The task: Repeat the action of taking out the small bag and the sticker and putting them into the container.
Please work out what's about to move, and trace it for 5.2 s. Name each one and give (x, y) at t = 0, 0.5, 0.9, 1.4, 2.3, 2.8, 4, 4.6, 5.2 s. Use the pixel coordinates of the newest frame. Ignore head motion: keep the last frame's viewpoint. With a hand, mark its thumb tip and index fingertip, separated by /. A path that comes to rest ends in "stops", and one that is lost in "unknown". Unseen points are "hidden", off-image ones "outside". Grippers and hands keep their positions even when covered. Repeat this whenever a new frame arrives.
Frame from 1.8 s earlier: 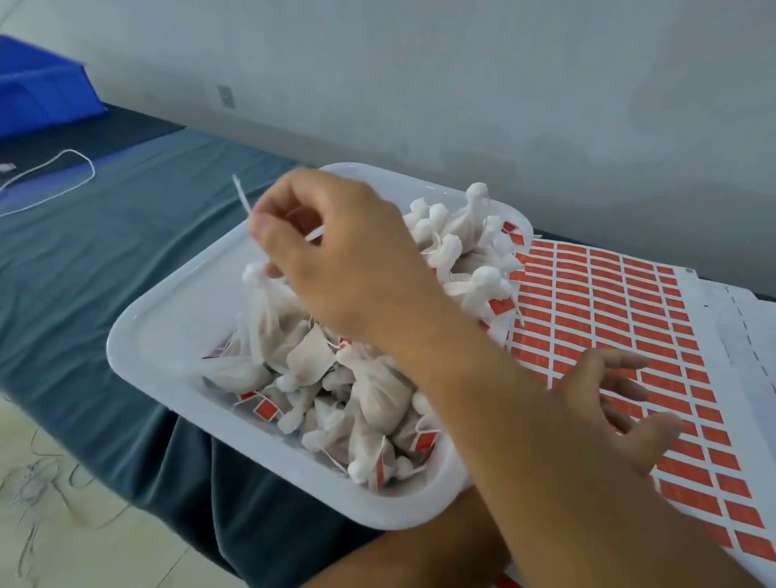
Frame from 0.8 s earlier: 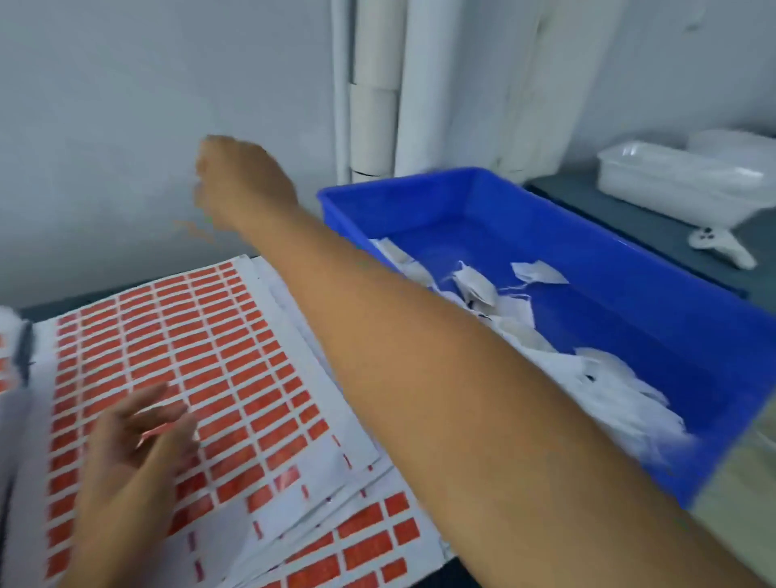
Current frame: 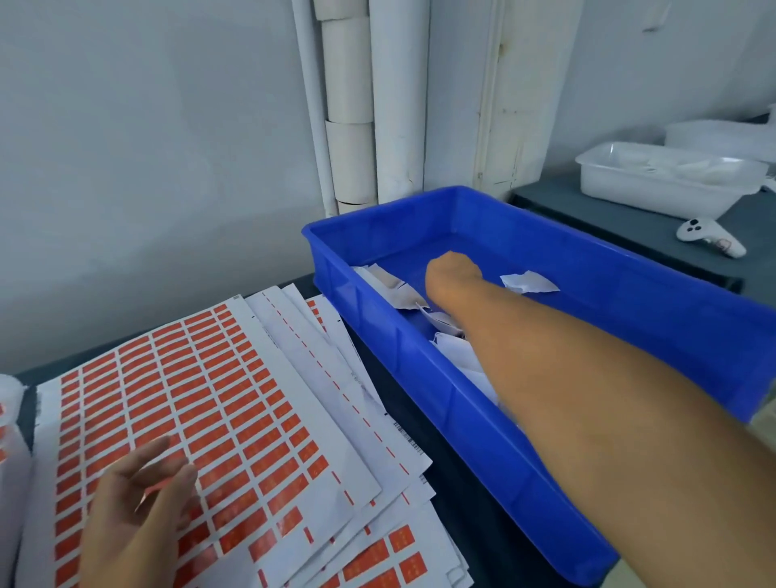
small white drawstring bag: (422, 277) (399, 254) (141, 332) (125, 502) (127, 505) (117, 500) (43, 508) (125, 508) (127, 550)
left hand: (201, 452)/(172, 437) (194, 451)/(168, 439) (150, 450)/(128, 433) (181, 458)/(186, 455) (225, 478)/(224, 480) (242, 470)/(203, 444) (133, 473)/(162, 509) (203, 480)/(235, 493) (155, 483)/(193, 506)
right hand: (442, 291)/(443, 283) (409, 221)/(404, 220) (192, 292)/(198, 294) (145, 415)/(142, 422) (217, 376)/(206, 395) (201, 384)/(192, 401) (164, 467)/(164, 477) (152, 501)/(141, 508) (170, 497)/(169, 484)

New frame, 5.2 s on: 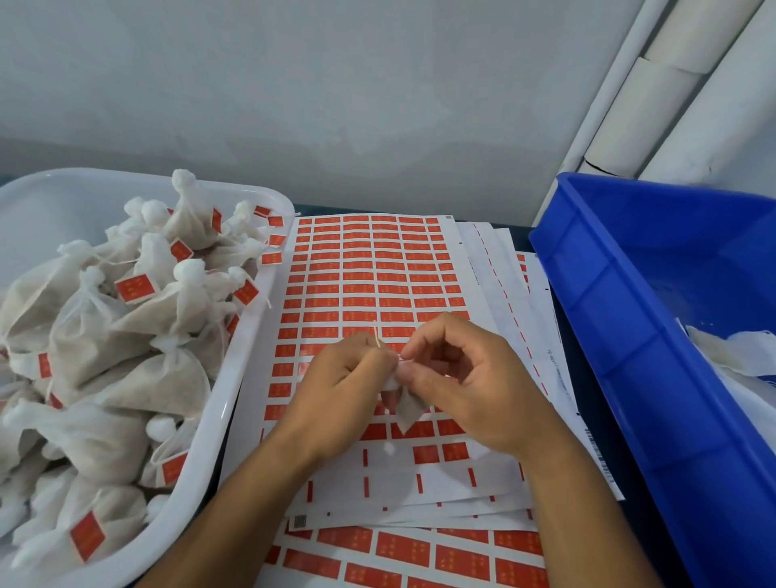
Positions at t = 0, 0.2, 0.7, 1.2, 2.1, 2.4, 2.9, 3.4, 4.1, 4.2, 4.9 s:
small white drawstring bag: (406, 404) (402, 401) (398, 369) (430, 367) (417, 361) (417, 369) (415, 371) (414, 374) (410, 357) (410, 359) (412, 370)
left hand: (387, 349)/(403, 387) (379, 336)/(404, 384) (369, 316)/(405, 343) (409, 348)/(429, 372) (402, 332)/(405, 333) (398, 335)/(404, 343) (400, 338)/(394, 341) (394, 333)/(404, 341) (370, 319)/(387, 331) (370, 316)/(384, 329) (344, 304)/(352, 307)
right hand: (398, 369)/(401, 358) (395, 374)/(389, 366) (389, 378)/(374, 340) (419, 340)/(404, 329) (413, 324)/(399, 323) (419, 327)/(398, 334) (412, 325)/(389, 337) (406, 333)/(393, 339) (374, 359)/(402, 346) (370, 364)/(402, 345) (372, 368)/(392, 351)

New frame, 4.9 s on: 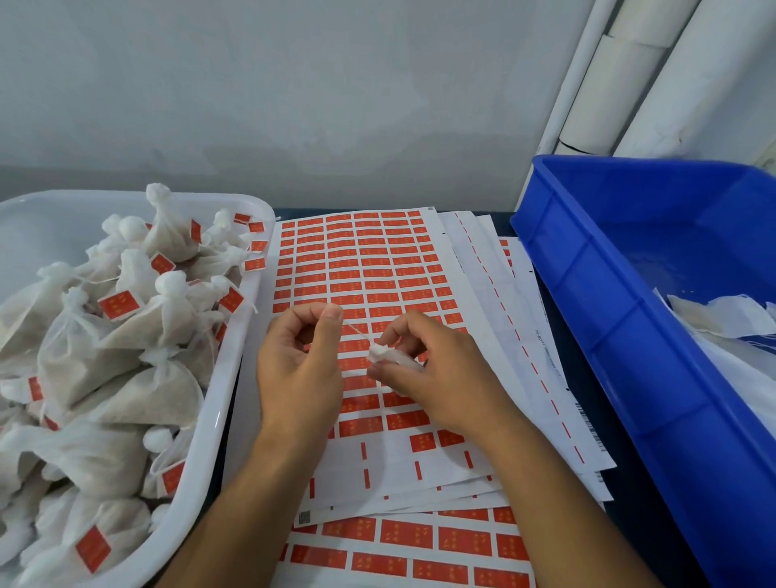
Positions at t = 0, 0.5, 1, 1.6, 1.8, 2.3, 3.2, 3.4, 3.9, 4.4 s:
red sticker: (435, 440) (435, 440) (435, 440) (430, 405) (430, 408) (434, 411) (432, 402) (430, 400) (406, 414) (365, 365)
left hand: (329, 303)/(338, 305) (378, 323)/(346, 294) (453, 438)/(428, 418) (449, 415)/(420, 415) (452, 420)/(422, 427) (439, 410)/(434, 435) (446, 410)/(428, 427) (439, 399)/(428, 426) (438, 400)/(433, 407) (393, 349)/(385, 362)
right hand: (362, 362)/(381, 344) (484, 344)/(507, 348) (485, 369)/(470, 365) (467, 402)/(447, 368) (455, 396)/(451, 360) (452, 394)/(444, 363) (440, 380)/(450, 342) (441, 380)/(447, 342) (441, 376)/(446, 339) (477, 393)/(474, 358)

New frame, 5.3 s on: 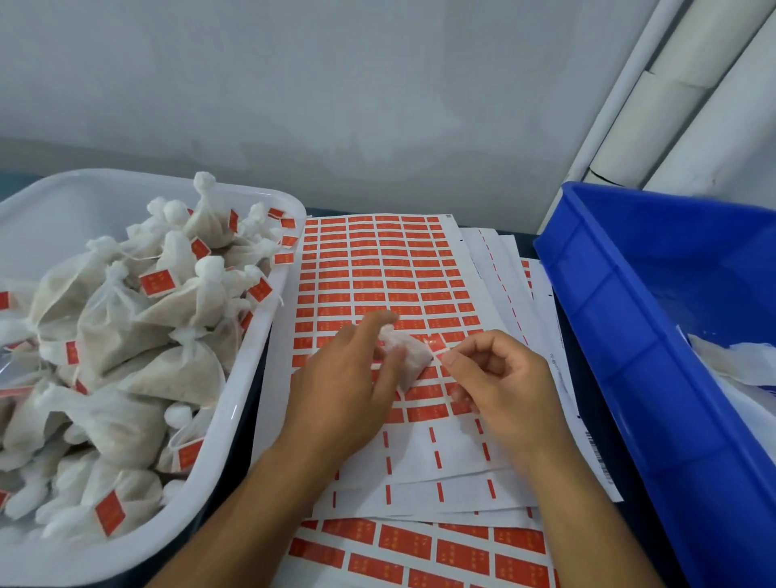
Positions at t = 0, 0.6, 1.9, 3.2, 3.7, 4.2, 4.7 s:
small white drawstring bag: (409, 356) (404, 372) (416, 399) (443, 440) (429, 398) (410, 383) (414, 382)
red sticker: (435, 344) (442, 335) (448, 351) (429, 376) (440, 356) (447, 347) (434, 350)
left hand: (413, 349)/(403, 311) (405, 338)/(397, 336) (408, 344)/(420, 340) (445, 387)/(444, 303) (454, 388)/(450, 316) (441, 362)/(439, 350) (435, 356)/(432, 359)
right hand: (445, 349)/(452, 346) (449, 345)/(459, 330) (453, 343)/(450, 342) (438, 377)/(438, 368) (449, 351)/(457, 343) (454, 343)/(471, 349) (444, 349)/(438, 341)

